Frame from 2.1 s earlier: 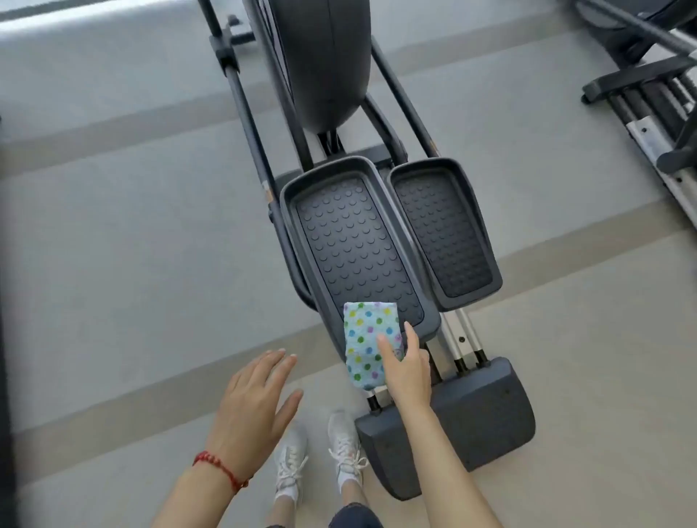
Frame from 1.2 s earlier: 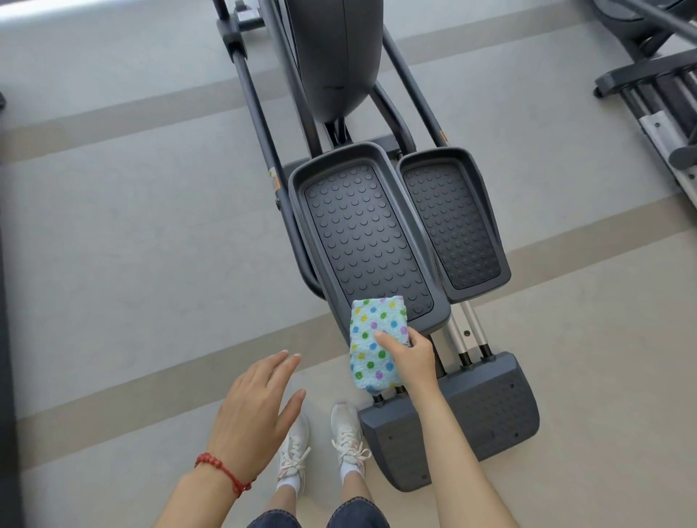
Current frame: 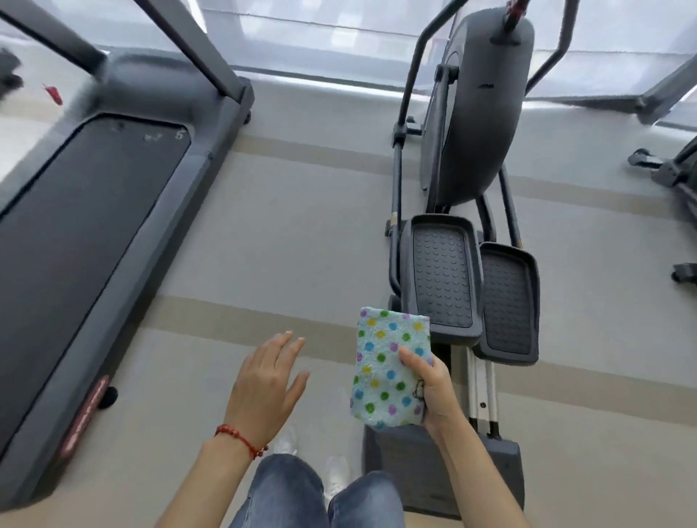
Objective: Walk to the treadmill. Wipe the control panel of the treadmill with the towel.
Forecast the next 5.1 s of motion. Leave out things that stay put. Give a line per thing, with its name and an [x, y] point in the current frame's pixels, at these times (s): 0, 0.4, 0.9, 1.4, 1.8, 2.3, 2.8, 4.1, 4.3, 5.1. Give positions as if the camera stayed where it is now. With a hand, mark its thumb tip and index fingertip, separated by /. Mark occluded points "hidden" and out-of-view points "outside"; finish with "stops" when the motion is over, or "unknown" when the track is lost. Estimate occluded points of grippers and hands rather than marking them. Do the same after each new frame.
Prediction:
light blue polka-dot towel: [390, 367] [273, 439] outside outside outside outside outside outside outside outside
left hand: [306, 358]/[297, 346] [179, 477]/[177, 450] outside outside outside unknown
right hand: [393, 356]/[386, 341] [267, 426]/[275, 411] outside outside outside outside outside outside outside outside

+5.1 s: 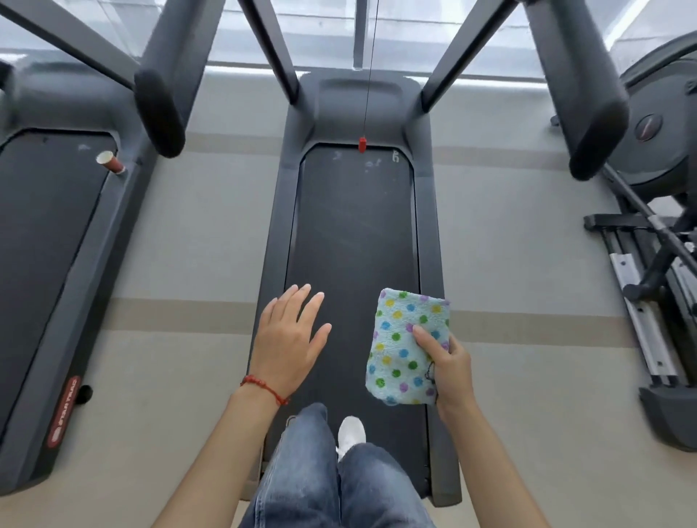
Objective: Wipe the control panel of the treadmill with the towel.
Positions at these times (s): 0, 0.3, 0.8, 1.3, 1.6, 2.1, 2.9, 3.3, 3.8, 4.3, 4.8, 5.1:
light blue polka-dot towel: [407, 346] [400, 251] [382, 73] outside outside outside outside outside outside outside outside outside
left hand: [325, 318]/[315, 297] [318, 211]/[308, 204] [316, 46]/[312, 36] outside outside outside outside outside outside outside outside outside
right hand: [409, 330]/[411, 326] [403, 235]/[403, 235] [384, 57]/[387, 62] outside outside outside outside outside outside outside outside outside

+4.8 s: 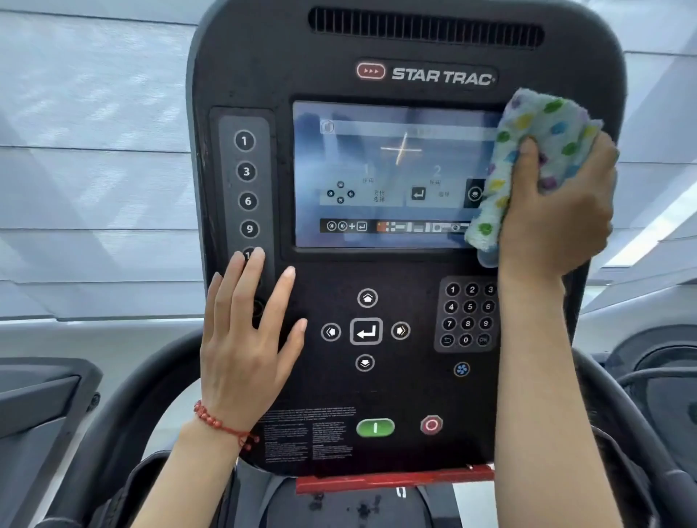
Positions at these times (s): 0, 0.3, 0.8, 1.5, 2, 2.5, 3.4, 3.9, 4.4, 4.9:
light blue polka-dot towel: [528, 165] [438, 168] [300, 188] [244, 113] [241, 274] [384, 290] [347, 328] [463, 335] [340, 365] [498, 382]
left hand: [295, 303]/[283, 264] [296, 306]/[284, 266] [293, 309]/[281, 267] [250, 349]/[238, 304] [245, 381]/[228, 339] [265, 356]/[255, 314] [267, 358]/[256, 318] [275, 361]/[266, 323] [284, 392]/[275, 353] [333, 381]/[329, 338]
right hand: [540, 132]/[601, 127] [429, 134]/[482, 131] [281, 161]/[334, 130] [218, 78]/[284, 64] [219, 256]/[275, 234] [382, 261]/[431, 246] [350, 305]/[389, 289] [467, 317]/[498, 314] [348, 345]/[385, 329] [513, 365]/[542, 362]

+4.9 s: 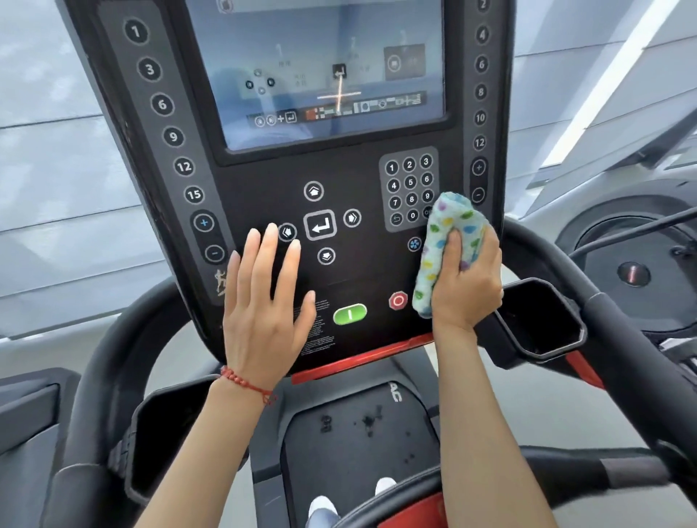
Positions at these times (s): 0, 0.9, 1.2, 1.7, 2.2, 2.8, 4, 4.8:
light blue polka-dot towel: [448, 248] [479, 98] [478, 171] [473, 27] [464, 94] [436, 253] [510, 484] outside
left hand: [301, 278]/[286, 239] [383, 207]/[373, 164] [383, 208]/[372, 163] [383, 207]/[372, 164] [382, 216]/[372, 173] [363, 286]/[351, 246] [385, 516]/[353, 455] outside
right hand: [456, 227]/[481, 222] [493, 60]/[513, 48] [484, 148]/[504, 133] outside [472, 64]/[493, 50] [432, 232]/[450, 216] [509, 446]/[517, 403] outside

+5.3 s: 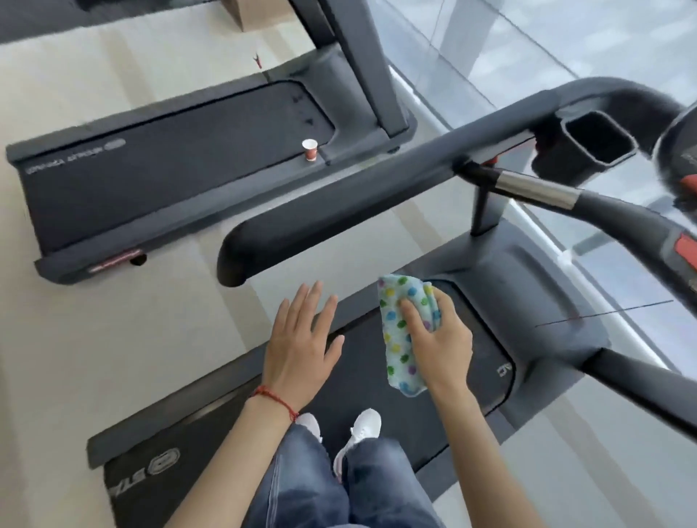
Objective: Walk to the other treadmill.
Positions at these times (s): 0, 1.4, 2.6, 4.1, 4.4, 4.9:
light blue polka-dot towel: [406, 329] outside outside outside outside outside
left hand: [338, 329]/[329, 294] outside outside outside outside outside
right hand: [405, 298]/[418, 285] outside outside outside outside outside

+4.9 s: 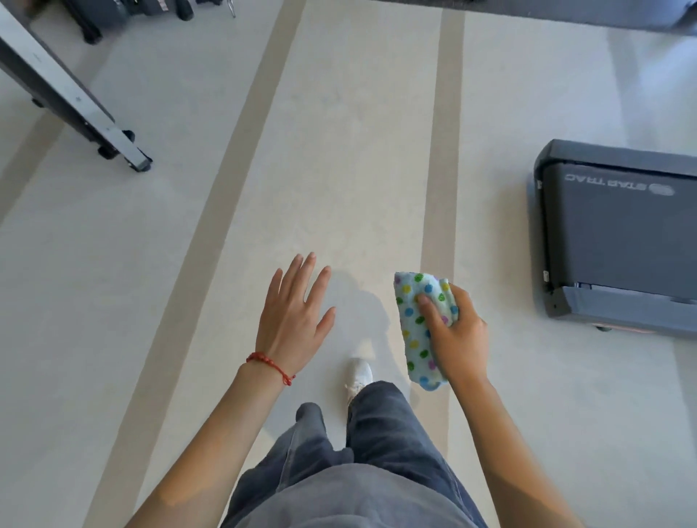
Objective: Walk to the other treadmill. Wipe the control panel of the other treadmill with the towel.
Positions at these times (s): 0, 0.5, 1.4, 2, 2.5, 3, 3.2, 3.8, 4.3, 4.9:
light blue polka-dot towel: [425, 327] [457, 160] [584, 59] outside outside outside outside outside outside outside
left hand: [328, 304]/[321, 274] [384, 127]/[380, 113] [544, 26]/[551, 16] outside outside outside outside outside outside outside
right hand: [422, 294]/[435, 283] [461, 133]/[472, 132] [598, 41]/[611, 45] outside outside outside outside outside outside outside

